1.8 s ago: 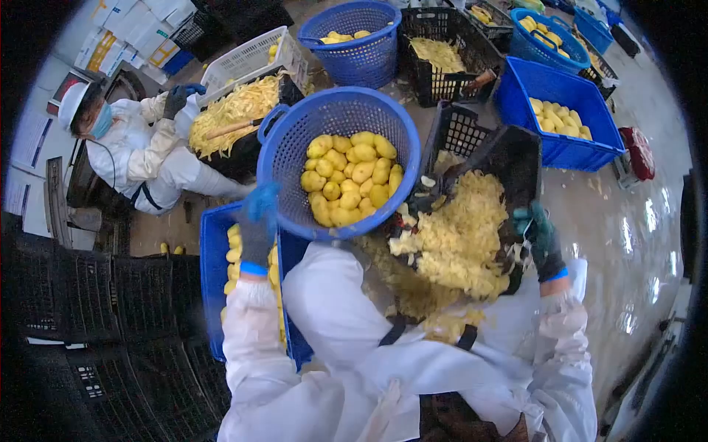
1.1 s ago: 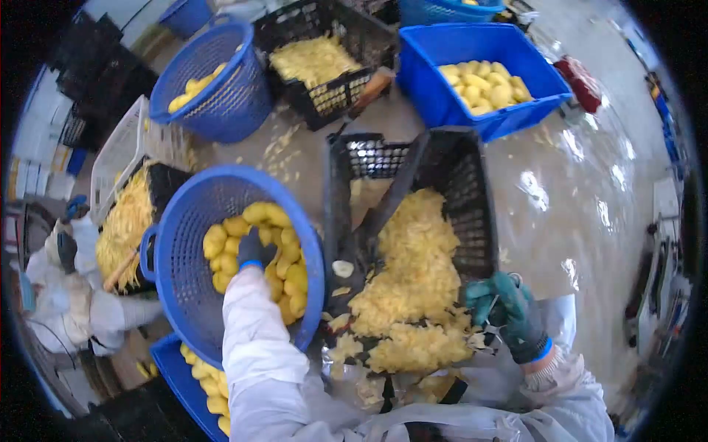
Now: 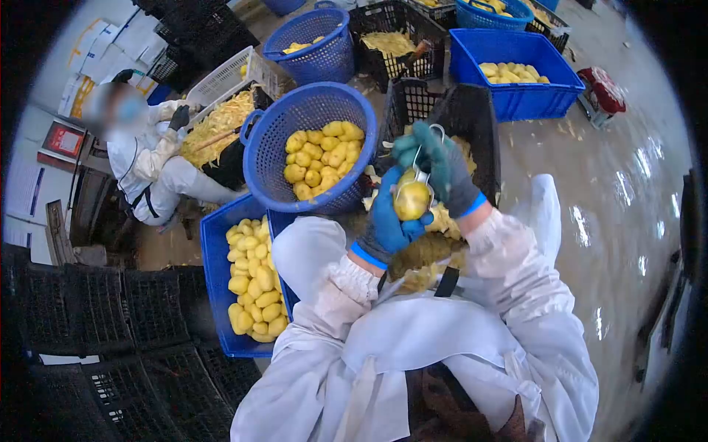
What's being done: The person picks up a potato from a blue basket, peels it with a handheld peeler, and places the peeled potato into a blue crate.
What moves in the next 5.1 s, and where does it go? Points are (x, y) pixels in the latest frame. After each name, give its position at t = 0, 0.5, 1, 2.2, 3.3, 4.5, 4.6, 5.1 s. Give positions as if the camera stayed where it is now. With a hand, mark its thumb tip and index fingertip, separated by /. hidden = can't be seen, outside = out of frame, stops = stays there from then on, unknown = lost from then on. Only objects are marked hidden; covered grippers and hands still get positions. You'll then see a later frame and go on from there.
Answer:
metal handheld peeler: (416, 171) (463, 152) (427, 175) (446, 178) (431, 181) (449, 177) (427, 184) (455, 167)
small oval yellow potato: (412, 198) (407, 201) (409, 207) (396, 195) (413, 208) (401, 192) (411, 197) (404, 195)
left hand: (425, 209)/(407, 170) (403, 193)/(413, 183) (395, 192)/(379, 159) (378, 180)/(401, 172) (402, 199)/(419, 193) (388, 179)/(401, 172) (414, 193)/(412, 179) (405, 189)/(401, 180)
right hand: (423, 126)/(407, 141) (479, 116)/(463, 121) (449, 130)/(433, 132) (468, 138)/(449, 139) (448, 142)/(427, 152) (472, 140)/(449, 145) (451, 147)/(429, 155) (476, 140)/(458, 140)

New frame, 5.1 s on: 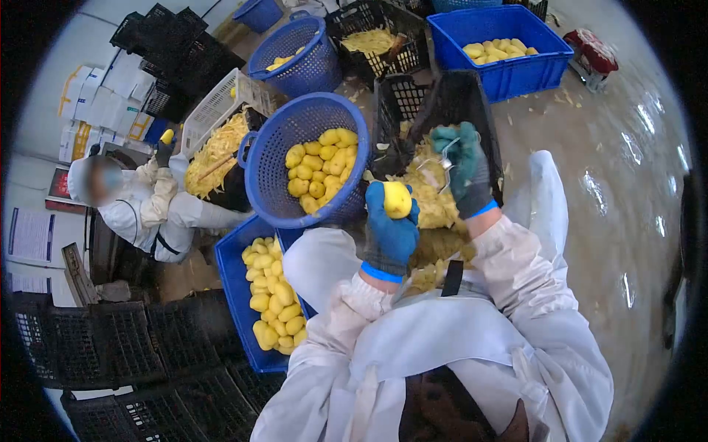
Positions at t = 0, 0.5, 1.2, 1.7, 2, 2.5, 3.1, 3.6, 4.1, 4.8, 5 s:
metal handheld peeler: (445, 162) (443, 171) (441, 165) (445, 172) (441, 165) (418, 183) (420, 184) (428, 182) (441, 174) (434, 170) (417, 191)
small oval yellow potato: (396, 200) (392, 195) (400, 211) (396, 215) (389, 219) (401, 220) (406, 210) (399, 210) (399, 217) (406, 210) (410, 210)
left hand: (395, 195)/(391, 185) (373, 191)/(388, 176) (409, 214)/(395, 188) (399, 203)/(398, 188) (376, 201)/(392, 195) (383, 217)/(402, 199) (413, 218)/(390, 189) (409, 216)/(402, 190) (414, 229)/(405, 197) (417, 222)/(408, 191) (420, 209)/(401, 182)
right hand: (463, 130)/(444, 134) (462, 129)/(443, 136) (457, 128)/(435, 138) (467, 128)/(445, 138) (460, 124)/(442, 132) (439, 137)/(421, 147) (434, 144)/(418, 152) (453, 138)/(427, 148) (465, 133)/(439, 137) (451, 133)/(429, 146) (430, 147)/(410, 163)

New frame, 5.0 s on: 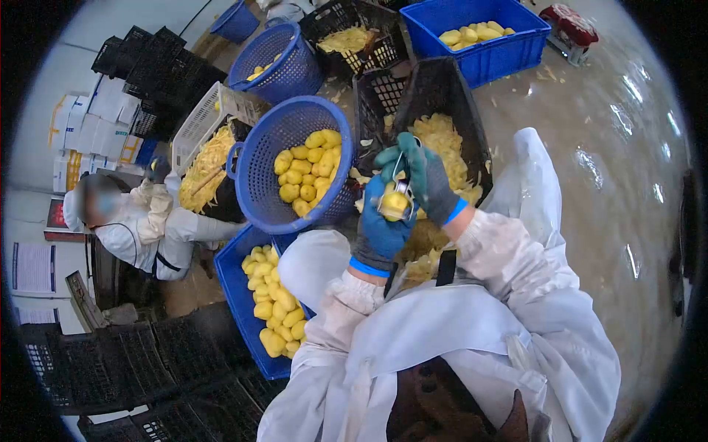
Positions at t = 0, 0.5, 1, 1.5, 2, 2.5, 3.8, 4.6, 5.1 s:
metal handheld peeler: (398, 182) (407, 178) (406, 180) (412, 177) (464, 136) (437, 144) (407, 145) (444, 144) (424, 160)
large long yellow potato: (301, 208) (301, 208) (301, 208) (301, 208) (301, 208) (302, 206) (396, 197) (392, 214) (409, 220)
left hand: (403, 200)/(382, 175) (415, 210)/(389, 178) (389, 186)/(396, 177) (375, 182)/(405, 186) (240, 268)/(228, 263) (313, 189)/(309, 182) (401, 201)/(403, 171) (371, 192)/(404, 187) (416, 231)/(403, 196)
right hand: (406, 137)/(389, 155) (426, 128)/(402, 142) (423, 137)/(400, 151) (437, 127)/(408, 144) (456, 93)/(445, 103) (431, 111)/(425, 125) (405, 107)/(394, 115) (452, 100)/(439, 107) (418, 128)/(410, 146)

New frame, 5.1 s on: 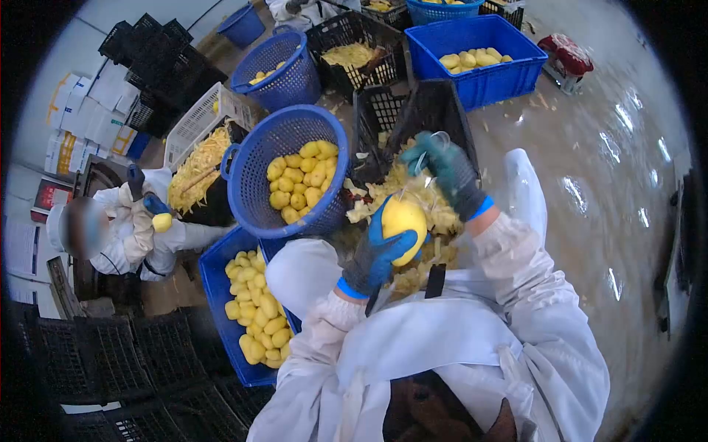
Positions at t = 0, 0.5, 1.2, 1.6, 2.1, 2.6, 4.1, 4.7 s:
metal handheld peeler: (423, 172) (439, 163) (423, 178) (427, 177) (418, 189) (413, 192) (419, 200) (418, 199)
left hand: (411, 238)/(400, 206) (414, 240)/(418, 215) (424, 235)/(401, 195) (395, 241)/(412, 222) (412, 233)/(399, 203) (416, 233)/(402, 201) (398, 213)/(407, 198) (383, 202)/(405, 195)
right hand: (420, 142)/(410, 159) (447, 130)/(435, 140) (436, 140)/(426, 149) (438, 141)/(424, 152) (431, 151)/(413, 165) (439, 150)/(421, 152) (429, 165)/(410, 174) (426, 167)/(409, 168)

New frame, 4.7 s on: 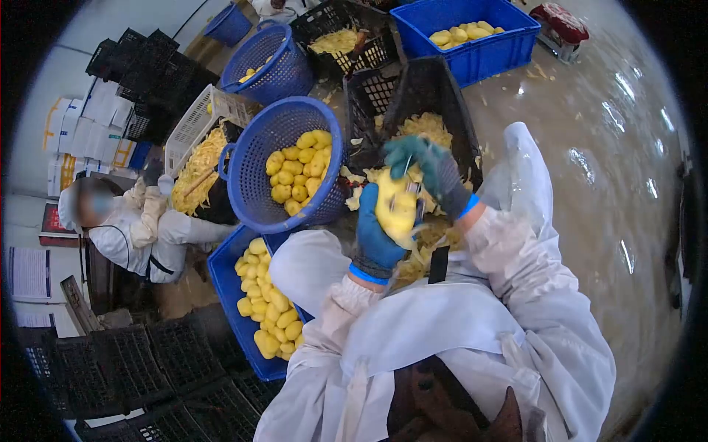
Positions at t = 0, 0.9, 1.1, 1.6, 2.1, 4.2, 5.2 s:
metal handheld peeler: (409, 181) (430, 136) (424, 145) (411, 153) (407, 156) (392, 178) (415, 128)
left hand: (373, 188)/(396, 178) (394, 209)/(408, 188) (408, 214)/(411, 192) (410, 212)/(390, 175) (401, 205)/(374, 169) (391, 190)/(384, 172) (396, 205)/(394, 186)
right hand: (413, 147)/(397, 150) (444, 100)/(428, 111) (434, 107)/(419, 119) (419, 118)/(408, 134) (411, 119)/(398, 132) (401, 138)/(381, 147) (436, 93)/(419, 102)

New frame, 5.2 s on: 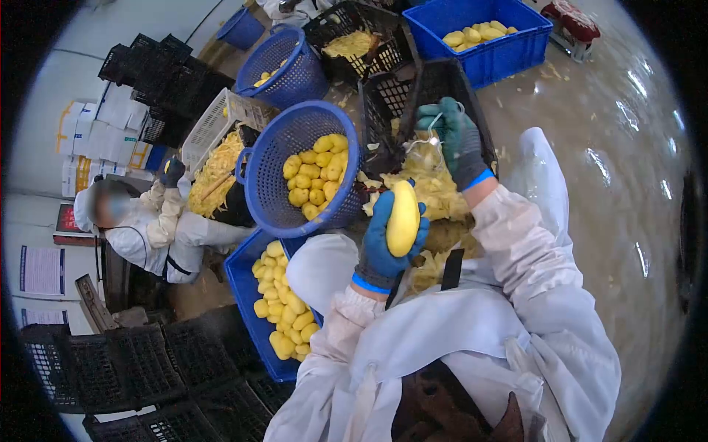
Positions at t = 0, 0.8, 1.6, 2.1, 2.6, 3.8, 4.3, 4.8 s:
metal handheld peeler: (430, 135) (417, 166) (441, 194) (427, 183) (452, 161) (441, 159) (417, 176) (444, 159)
large long yellow potato: (403, 218) (404, 216) (419, 215) (415, 212) (406, 218) (386, 222) (404, 219) (401, 217)
left hand: (412, 215)/(410, 195) (413, 223)/(409, 193) (435, 235)/(426, 201) (432, 227)/(402, 194) (425, 230)/(397, 201) (385, 225)/(394, 202) (405, 229)/(406, 207) (384, 211)/(411, 203)
right hand: (451, 100)/(434, 109) (425, 126)/(401, 144) (446, 153)/(425, 158) (423, 143)/(413, 150) (459, 126)/(450, 132) (453, 117)/(437, 122) (418, 130)/(408, 142) (454, 127)/(437, 137)

